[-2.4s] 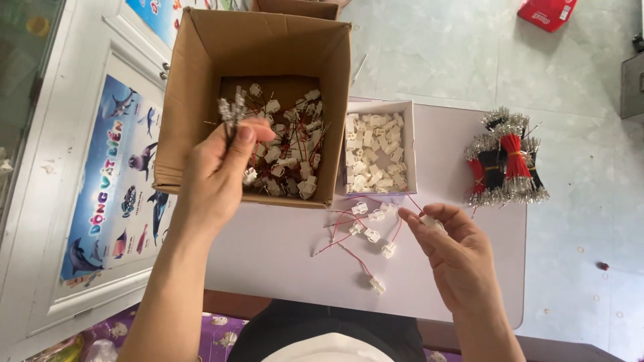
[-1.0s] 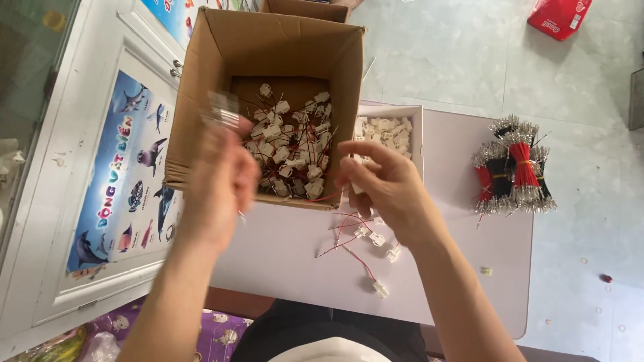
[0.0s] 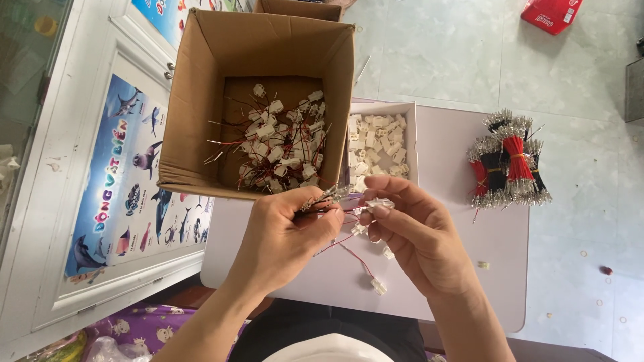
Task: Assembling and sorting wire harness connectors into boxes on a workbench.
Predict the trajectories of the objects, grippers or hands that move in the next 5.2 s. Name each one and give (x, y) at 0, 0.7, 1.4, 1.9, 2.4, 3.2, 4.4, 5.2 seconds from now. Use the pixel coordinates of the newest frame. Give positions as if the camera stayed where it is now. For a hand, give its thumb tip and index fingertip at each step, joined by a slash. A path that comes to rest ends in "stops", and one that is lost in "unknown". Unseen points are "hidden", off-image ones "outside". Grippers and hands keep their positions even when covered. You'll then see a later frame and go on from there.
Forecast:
bunch of black wires with metal terminals: (320, 201) (333, 212) (193, 138) (317, 199) (345, 220) (355, 238) (346, 223) (320, 219)
white connector with red wire: (388, 251) (388, 251) (388, 251) (382, 243) (392, 233) (397, 236) (394, 225) (364, 222)
left hand: (336, 217)/(331, 229) (346, 222)/(342, 214) (202, 143)/(236, 145) (339, 212)/(336, 217) (358, 225)/(355, 215) (364, 245)/(362, 230) (359, 234)/(348, 230) (342, 228)/(335, 228)
right hand: (385, 210)/(372, 182) (368, 225)/(373, 188) (330, 146)/(331, 104) (370, 237)/(373, 232) (379, 239)/(375, 218) (417, 234)/(397, 219) (397, 234)/(389, 212) (358, 232)/(353, 210)

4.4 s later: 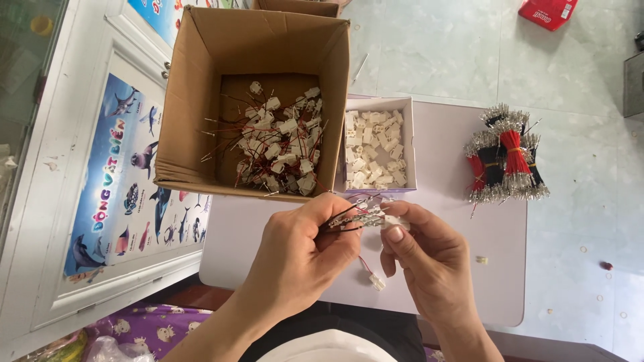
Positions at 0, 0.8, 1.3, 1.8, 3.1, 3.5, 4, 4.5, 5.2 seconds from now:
bunch of black wires with metal terminals: (344, 220) (318, 217) (300, 213) (219, 170) (334, 230) (345, 231) (350, 238) (344, 238) (190, 174)
white connector with red wire: (392, 222) (362, 220) (340, 215) hidden hidden hidden hidden hidden hidden
white connector with red wire: hidden hidden hidden hidden (403, 246) (402, 246) (383, 242) (378, 237) hidden
left hand: (357, 231)/(346, 228) (340, 226)/(333, 226) (321, 214)/(321, 218) (249, 173)/(281, 179) (362, 250)/(351, 259) (366, 250)/(355, 255) (364, 246)/(360, 246) (355, 249)/(354, 241) (207, 174)/(239, 166)
right hand: (396, 231)/(388, 209) (356, 230)/(352, 208) (337, 221)/(326, 201) (328, 180)/(322, 165) (420, 244)/(397, 233) (419, 244)/(396, 233) (398, 241)/(378, 229) (389, 236)/(373, 222) (385, 184)/(390, 194)

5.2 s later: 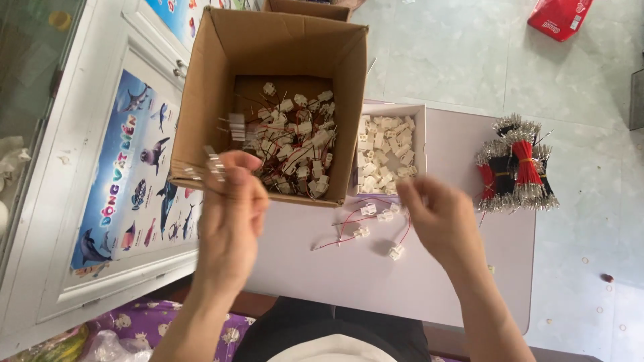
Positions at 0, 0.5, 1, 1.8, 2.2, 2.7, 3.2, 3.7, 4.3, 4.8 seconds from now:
bunch of black wires with metal terminals: (213, 169) (348, 226) (365, 244) (357, 237) (347, 240) (312, 206) (280, 184) (333, 227) (356, 246) (363, 265)
white connector with red wire: (396, 251) (437, 247) (428, 253) (419, 257) (397, 261) (363, 214) hidden hidden hidden hidden
white connector with red wire: (396, 208) (396, 208) (396, 208) (396, 208) (396, 208) (396, 208) (396, 208) (413, 230) (427, 244) (399, 247)
left hand: (231, 170)/(260, 164) (369, 239)/(372, 239) (390, 255)/(389, 251) (386, 255)/(385, 263) (374, 258)/(373, 262) (326, 217)/(333, 236) (289, 190)/(309, 166) (364, 241)/(365, 241) (380, 254)/(380, 245) (383, 264)/(385, 244)
right hand: (399, 188)/(402, 199) (422, 243)/(421, 232) (428, 262)/(418, 242) (402, 267)/(417, 238) (387, 267)/(386, 241) (357, 227)/(356, 199) (405, 214)/(400, 207) (408, 228)/(414, 221) (440, 246)/(420, 231) (413, 246)/(394, 231)

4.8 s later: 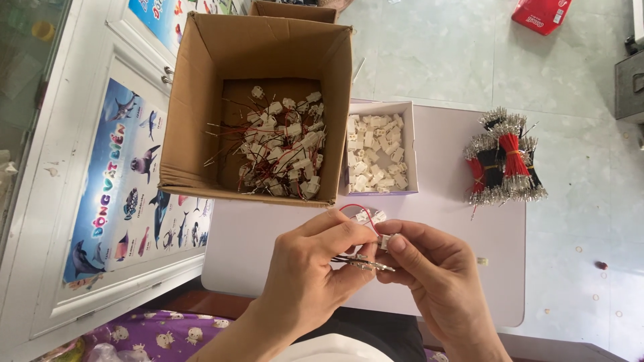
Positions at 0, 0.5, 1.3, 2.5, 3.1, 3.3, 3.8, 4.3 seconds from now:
bunch of black wires with metal terminals: (350, 261) (206, 149) (334, 219) (360, 219) (359, 217) (361, 217) (365, 221) (370, 224)
white connector with red wire: (378, 217) (378, 217) (408, 230) (415, 237) (407, 235) (409, 237) (405, 235) (399, 238)
left hand: (371, 260)/(371, 240) (218, 162)/(251, 158) (360, 244)/(352, 246) (381, 241)/(367, 248) (378, 241)/(368, 247) (377, 242)/(371, 247) (380, 236)/(373, 232) (383, 241)/(376, 237)
right hand: (402, 241)/(383, 226) (357, 147)/(356, 125) (405, 233)/(395, 219) (415, 242)/(404, 220) (406, 241)/(395, 221) (407, 243)/(395, 224) (408, 240)/(393, 221) (401, 242)/(384, 224)

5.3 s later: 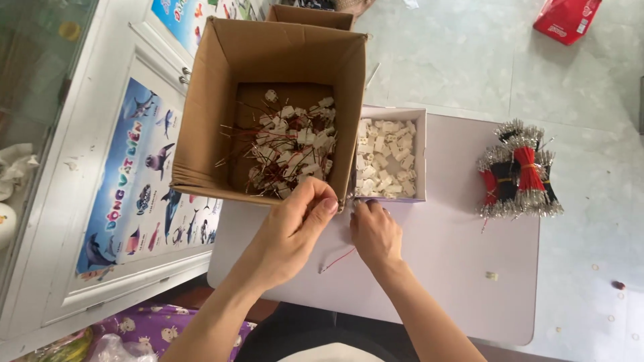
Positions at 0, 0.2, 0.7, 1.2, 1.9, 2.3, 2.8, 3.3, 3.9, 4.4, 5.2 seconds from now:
bunch of black wires with metal terminals: (320, 204) (330, 197) (362, 224) (361, 226) (354, 234) (345, 227) (348, 225) (327, 207) (229, 164) (349, 243) (362, 252)
white connector with red wire: hidden (380, 216) (415, 220) (411, 229) (414, 227) (401, 234) (401, 235) (388, 212) hidden hidden hidden
white connector with red wire: hidden (363, 241) (363, 241) (363, 241) (363, 241) (363, 241) (363, 241) (363, 241) (363, 241) (378, 245) (408, 252)
left hand: (330, 195)/(330, 206) (346, 208)/(341, 219) (382, 240)/(372, 237) (379, 240)/(371, 229) (373, 250)/(366, 252) (371, 243)/(363, 252) (370, 240)/(359, 252) (345, 218)/(356, 230) (249, 163)/(276, 159) (356, 248)/(356, 254) (372, 260)/(369, 262)
right hand: (356, 220)/(360, 212) (371, 224)/(374, 198) (413, 229)/(413, 202) (412, 240)/(407, 213) (418, 239)/(412, 209) (402, 245)/(400, 219) (401, 245)/(400, 217) (378, 226)/(377, 200) (384, 225)/(380, 214) (369, 251)/(371, 236) (410, 259)/(402, 240)

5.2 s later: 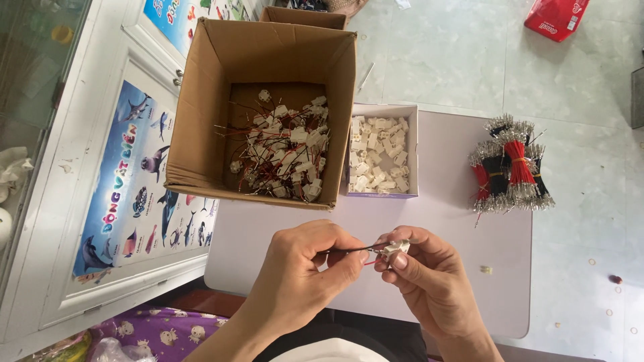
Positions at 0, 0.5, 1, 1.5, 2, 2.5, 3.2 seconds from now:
bunch of black wires with metal terminals: (352, 249) (344, 247) (352, 248) (354, 249) (337, 241) (337, 255) (335, 239)
white connector with red wire: (396, 248) (390, 244) (381, 242) (381, 245) (364, 242) (361, 259) (352, 253)
left hand: (362, 257)/(359, 259) (360, 253)/(353, 259) (359, 252)/(352, 250) (356, 255)/(351, 253) (347, 252)/(347, 258) (341, 262)/(337, 260) (336, 254)/(334, 260)
right hand: (401, 256)/(394, 238) (391, 262)/(397, 252) (385, 257)/(385, 242) (379, 258)/(380, 242) (364, 256)/(362, 238) (361, 266)/(357, 249) (357, 261)/(351, 247)

